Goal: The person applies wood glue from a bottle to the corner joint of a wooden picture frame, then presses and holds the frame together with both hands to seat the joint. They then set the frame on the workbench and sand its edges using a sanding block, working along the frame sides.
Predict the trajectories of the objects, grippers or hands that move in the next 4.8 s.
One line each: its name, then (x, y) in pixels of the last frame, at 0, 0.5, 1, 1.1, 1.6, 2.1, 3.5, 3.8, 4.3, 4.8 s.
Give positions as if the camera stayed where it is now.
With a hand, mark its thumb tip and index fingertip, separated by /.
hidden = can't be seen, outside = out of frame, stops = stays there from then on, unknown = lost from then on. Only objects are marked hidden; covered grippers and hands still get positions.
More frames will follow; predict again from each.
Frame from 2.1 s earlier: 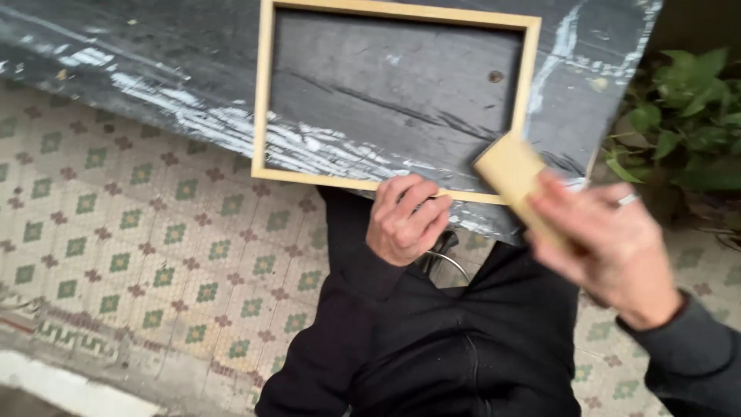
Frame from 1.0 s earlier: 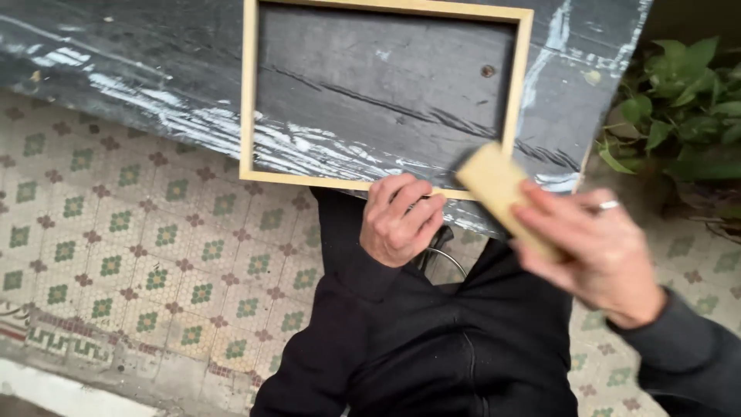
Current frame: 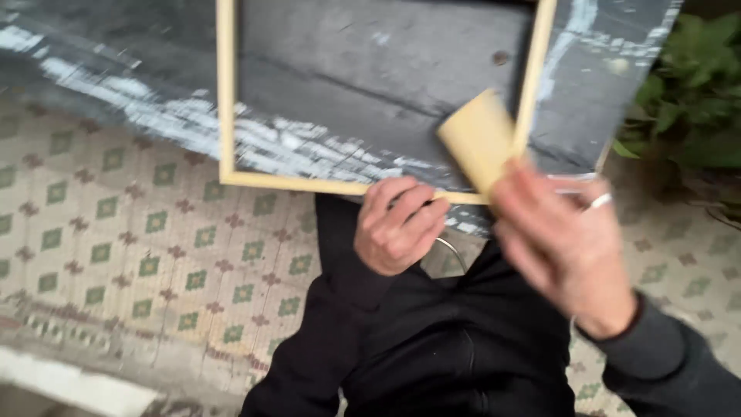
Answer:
rectangular wooden picture frame: (379, 90) (385, 86) (388, 89) (379, 92) (382, 90) (379, 89) (381, 92) (384, 109) (485, 86) (442, 61)
pale yellow sanding block: (512, 188) (539, 178) (548, 182) (505, 208) (512, 200) (522, 194) (682, 261) (663, 262) (713, 260) (522, 185)
left hand: (444, 211)/(447, 204) (444, 213)/(447, 205) (443, 213)/(446, 203) (441, 213)/(445, 203) (439, 212)/(444, 204) (437, 213)/(442, 204) (442, 224)/(453, 207) (524, 158)/(495, 105) (494, 241)/(514, 201) (446, 217)/(459, 201)
right hand: (531, 232)/(530, 185) (541, 237)/(538, 191) (537, 246)/(529, 197) (526, 241)/(522, 199) (526, 244)/(526, 197) (530, 239)/(526, 196) (666, 286)/(677, 237) (646, 288)/(682, 251) (695, 292)/outside (520, 233)/(524, 195)

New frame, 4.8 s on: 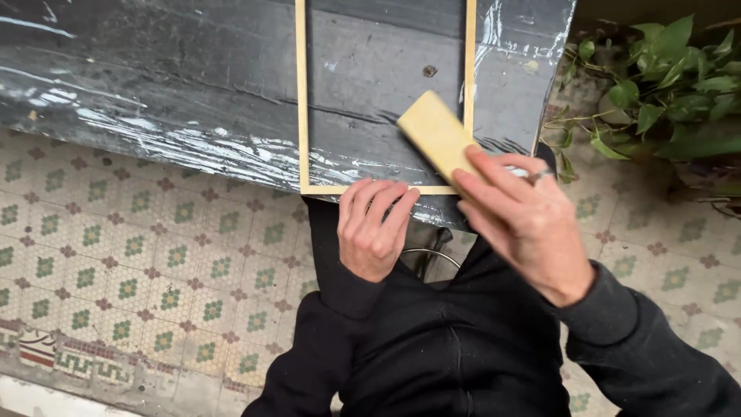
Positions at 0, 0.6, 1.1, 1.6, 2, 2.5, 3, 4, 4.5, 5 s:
pale yellow sanding block: (463, 168) (457, 178) (469, 172) (485, 168) (462, 201) (460, 192) (468, 175) (493, 172) (483, 194) (459, 194)
right hand: (468, 212)/(463, 175) (474, 218)/(461, 183) (481, 217)/(472, 183) (491, 218)/(482, 184) (476, 233)/(464, 199) (476, 226)/(463, 189) (482, 218)/(475, 184) (484, 211)/(479, 178) (487, 228)/(478, 193) (479, 226)/(466, 193)

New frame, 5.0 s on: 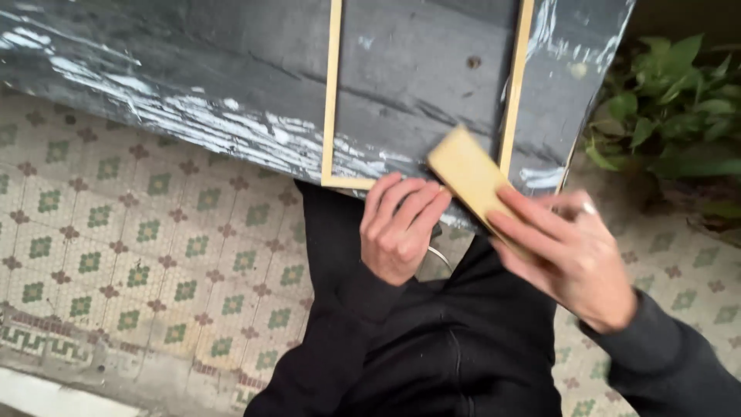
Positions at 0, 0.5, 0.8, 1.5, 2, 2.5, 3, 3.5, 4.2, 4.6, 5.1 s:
pale yellow sanding block: (493, 204) (497, 186) (488, 190) (537, 187) (519, 206) (497, 201) (512, 172) (541, 180) (494, 205) (537, 201) (493, 212)
right hand: (512, 239)/(504, 204) (510, 230)/(506, 190) (501, 232)/(495, 193) (528, 230)/(526, 192) (521, 243)/(516, 206) (510, 239)/(504, 202) (516, 223)/(518, 185) (532, 227)/(529, 195) (515, 243)/(505, 208) (534, 240)/(527, 205) (509, 250)/(497, 212)

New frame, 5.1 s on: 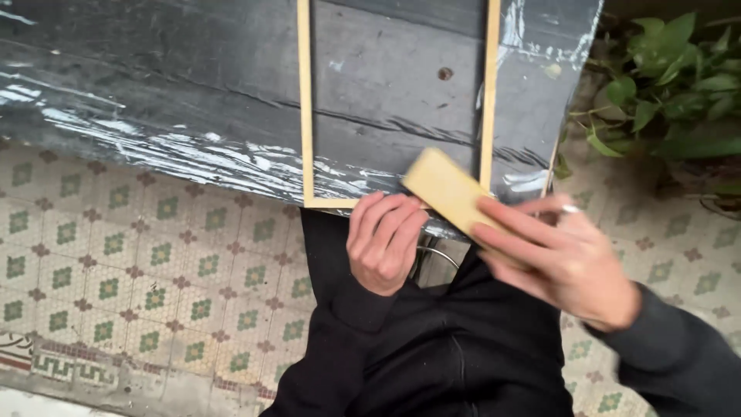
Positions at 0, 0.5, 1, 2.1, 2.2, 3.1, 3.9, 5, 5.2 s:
rectangular wooden picture frame: (398, 83) (406, 82) (414, 83) (409, 82) (408, 79) (405, 83) (408, 83) (408, 76) (417, 77)
pale yellow sanding block: (482, 218) (482, 194) (525, 187) (528, 188) (484, 188) (492, 224) (483, 207) (479, 197) (513, 181)
right hand: (501, 256)/(484, 218) (508, 241)/(493, 202) (526, 245)/(518, 206) (524, 237)/(516, 200) (507, 233)/(497, 195) (503, 261)/(490, 222) (503, 247)/(491, 209) (488, 233)/(485, 194) (507, 227)/(506, 190)

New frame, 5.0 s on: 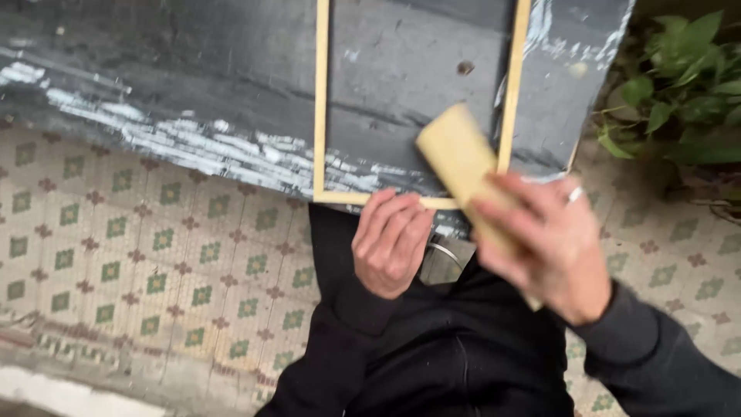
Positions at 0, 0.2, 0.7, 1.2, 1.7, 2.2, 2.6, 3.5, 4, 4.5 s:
rectangular wooden picture frame: (418, 76) (427, 78) (422, 85) (410, 66) (406, 76) (419, 70) (407, 77) (402, 69) (414, 66) (423, 71)
pale yellow sanding block: (486, 202) (521, 186) (531, 208) (677, 250) (643, 245) (651, 219) (488, 182) (555, 169) (525, 163) (492, 167)
left hand: (429, 213)/(426, 212) (431, 211)/(428, 210) (431, 214)/(428, 212) (447, 222)/(444, 209) (502, 243)/(494, 195) (473, 247)/(471, 205) (460, 242)/(449, 199) (496, 242)/(484, 196) (476, 236)/(461, 196) (463, 233)/(455, 199)
right hand: (494, 238)/(493, 198) (514, 232)/(514, 196) (523, 249)/(520, 213) (671, 289)/(668, 257) (636, 279)/(652, 232) (688, 262)/(634, 204) (503, 237)/(495, 199) (553, 234)/(574, 191) (532, 232)/(537, 194) (508, 231)/(505, 199)

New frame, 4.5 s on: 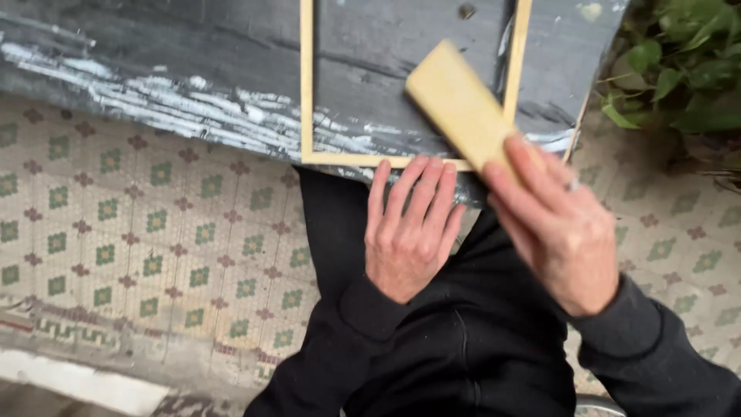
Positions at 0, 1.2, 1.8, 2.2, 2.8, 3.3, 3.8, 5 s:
pale yellow sanding block: (486, 137) (519, 155) (516, 130) (483, 160) (506, 164) (486, 170) (475, 145) (517, 155)
right hand: (504, 205)/(500, 170) (525, 204)/(524, 172) (520, 196)/(519, 161) (513, 210)/(506, 176) (525, 207)/(521, 177) (520, 215)/(508, 181) (503, 206)/(501, 174) (525, 205)/(524, 173)

